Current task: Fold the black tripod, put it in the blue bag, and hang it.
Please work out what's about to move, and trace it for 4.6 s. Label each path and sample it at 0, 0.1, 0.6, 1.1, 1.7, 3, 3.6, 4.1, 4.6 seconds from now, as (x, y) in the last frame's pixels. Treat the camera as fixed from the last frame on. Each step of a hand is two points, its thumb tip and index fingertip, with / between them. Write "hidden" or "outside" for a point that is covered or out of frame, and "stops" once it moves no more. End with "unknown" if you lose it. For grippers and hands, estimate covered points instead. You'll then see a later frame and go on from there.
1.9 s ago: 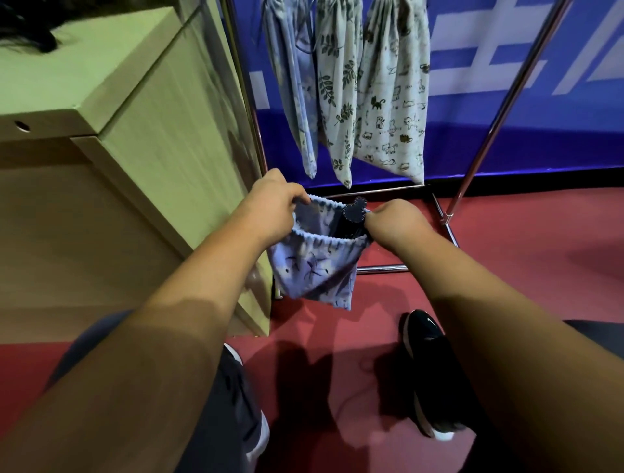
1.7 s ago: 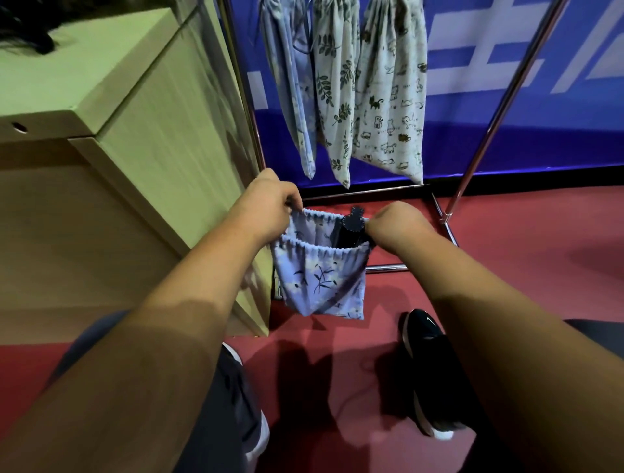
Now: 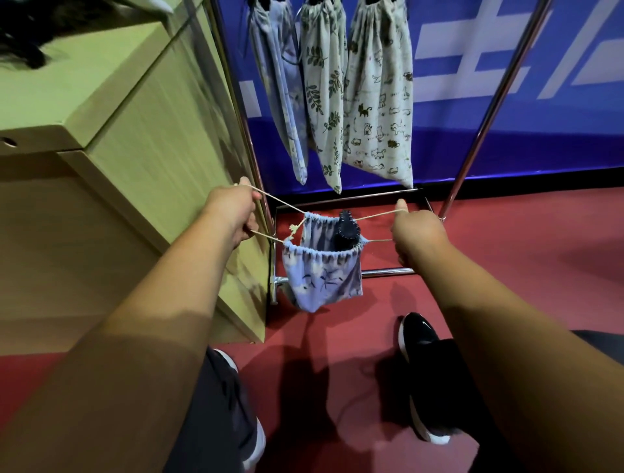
blue floral drawstring bag: (324, 273) (322, 281) (324, 266) (316, 265) (330, 260) (321, 278) (320, 277) (313, 263) (336, 286)
folded black tripod-like pump: (345, 232) (341, 239) (341, 236) (330, 217) (337, 222) (322, 241) (309, 235) (324, 228) (330, 253)
left hand: (246, 184)/(254, 199) (258, 180)/(263, 196) (305, 193)/(312, 185) (278, 133)/(308, 172) (257, 124)/(272, 185) (275, 129)/(261, 191) (284, 136)/(281, 188) (313, 167)/(314, 179) (335, 198)/(331, 197)
right hand: (401, 201)/(395, 231) (387, 203)/(386, 226) (358, 211)/(338, 214) (358, 156)/(348, 177) (393, 158)/(385, 183) (365, 171)/(381, 214) (376, 151)/(375, 194) (345, 159)/(343, 192) (328, 190)/(321, 199)

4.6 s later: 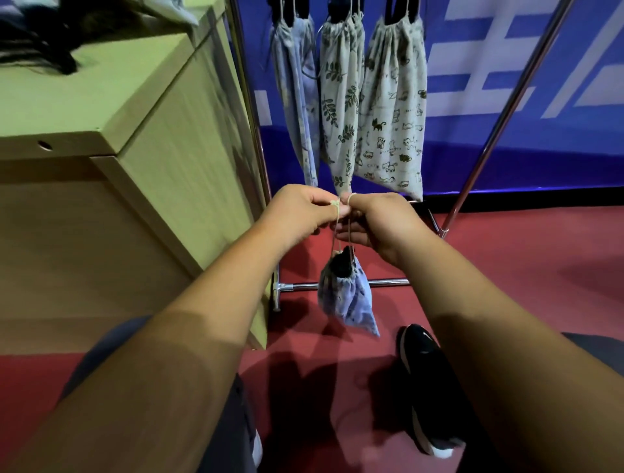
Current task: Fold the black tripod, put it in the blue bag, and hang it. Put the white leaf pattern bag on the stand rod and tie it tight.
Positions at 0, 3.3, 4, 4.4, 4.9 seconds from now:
blue floral drawstring bag: (347, 295) (440, 130) (448, 90) stops
folded black tripod-like pump: (342, 262) outside outside stops
left hand: (350, 209)/(345, 208) outside outside outside outside
right hand: (342, 200)/(335, 209) outside outside outside outside/(68, 10)

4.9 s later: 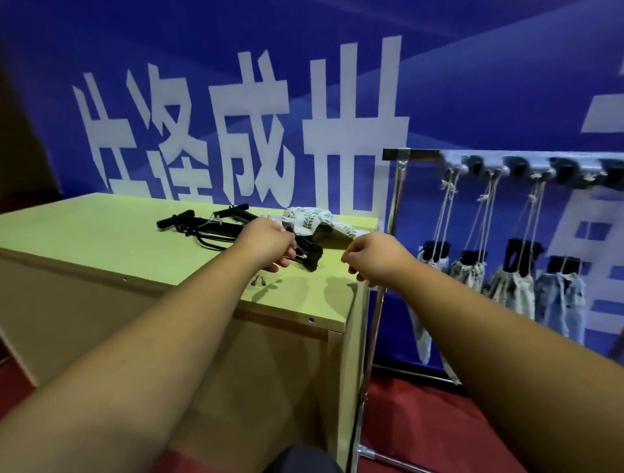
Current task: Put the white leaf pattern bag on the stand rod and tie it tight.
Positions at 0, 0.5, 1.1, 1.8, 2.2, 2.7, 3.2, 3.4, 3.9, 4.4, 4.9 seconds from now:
white leaf pattern bag: (320, 221) (331, 226) (344, 184) (438, 195) (437, 347) (396, 436) (392, 430) (387, 421) (391, 445) (398, 436) (408, 427)
left hand: (287, 238)/(293, 248) (309, 227)/(316, 230) (334, 186)/(330, 137) (439, 226)/(439, 248) (451, 311)/(432, 327) (439, 362)/(410, 394) (398, 342)/(404, 379) (393, 350)/(404, 405) (412, 392)/(408, 392) (418, 383)/(412, 385) (393, 371)/(395, 381)
right hand: (349, 254)/(344, 262) (337, 260)/(337, 267) (326, 248)/(373, 232) (457, 254)/(441, 255) (462, 371)/(455, 376) (440, 385)/(414, 435) (415, 370)/(401, 396) (418, 392)/(405, 404) (412, 403)/(411, 411) (439, 421)/(428, 421) (457, 426)/(457, 431)

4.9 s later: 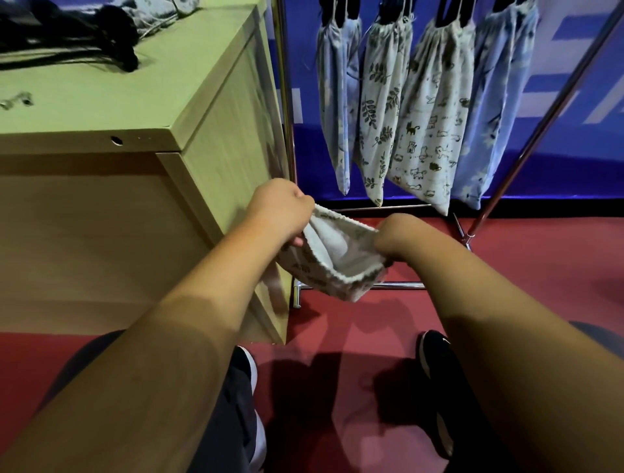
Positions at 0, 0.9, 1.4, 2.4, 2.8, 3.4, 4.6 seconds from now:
white leaf pattern bag: (333, 256) (273, 352) outside outside outside hidden (355, 404)
small metal pin: (25, 98) (25, 98) (25, 98) (27, 97) (5, 46) (105, 169) hidden
left hand: (299, 201)/(304, 213) (222, 267)/(207, 275) (58, 201)/(20, 217) (4, 158)/outside (5, 140)/outside (3, 108)/outside (297, 229)/(262, 250)
right hand: (375, 241)/(376, 246) (355, 268)/(347, 270) (216, 198)/(230, 200) (36, 91)/(67, 116) (17, 50)/(48, 62) (103, 163)/(144, 172) (346, 243)/(331, 229)

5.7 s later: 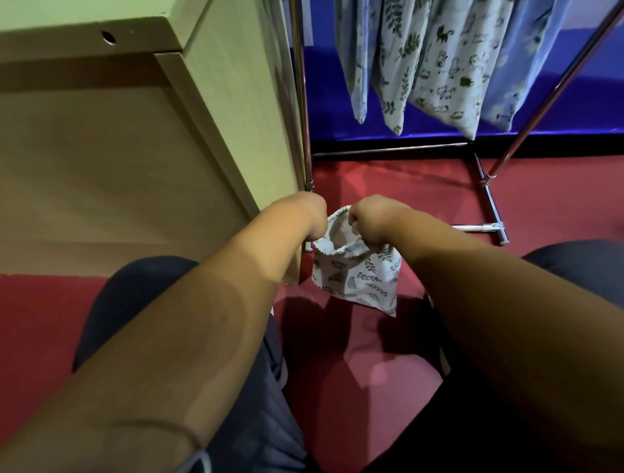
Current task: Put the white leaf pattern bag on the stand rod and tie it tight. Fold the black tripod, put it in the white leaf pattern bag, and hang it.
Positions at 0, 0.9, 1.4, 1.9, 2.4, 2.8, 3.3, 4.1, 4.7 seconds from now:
left hand: (309, 226)/(305, 234) (230, 56)/(237, 85) outside outside outside outside unknown
right hand: (380, 242)/(361, 232) (281, 15)/(258, 37) outside outside outside outside unknown

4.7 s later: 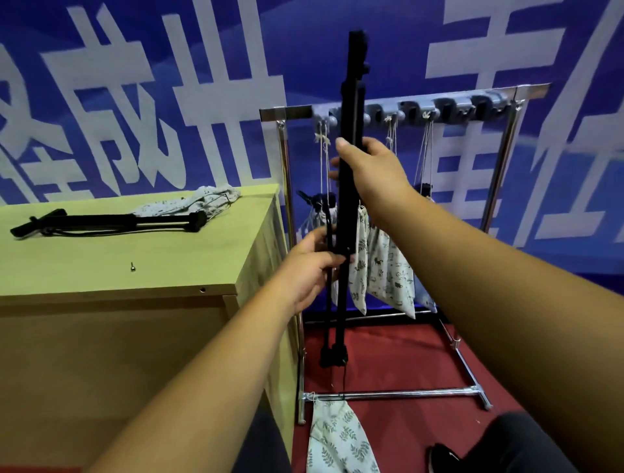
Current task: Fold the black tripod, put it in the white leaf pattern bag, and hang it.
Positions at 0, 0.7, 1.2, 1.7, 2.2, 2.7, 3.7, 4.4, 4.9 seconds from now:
black tripod-like pump with hose: (347, 205) (370, 307) (363, 318) (362, 328) (362, 327) (361, 329) (372, 338) (375, 345) (387, 355)
left hand: (342, 262)/(340, 232) (349, 317)/(352, 316) (349, 301)/(352, 298) (344, 292)/(347, 291) (338, 290)/(341, 283) (331, 283)/(337, 278) (345, 275)/(353, 283) (348, 285)/(351, 276) (348, 301)/(354, 293)
right hand: (336, 141)/(341, 148) (367, 272)/(367, 273) (360, 287)/(357, 287) (351, 310)/(349, 303) (349, 301)/(345, 305) (356, 294)/(347, 302) (355, 292)/(353, 307) (357, 290)/(348, 312) (353, 302)/(357, 328)

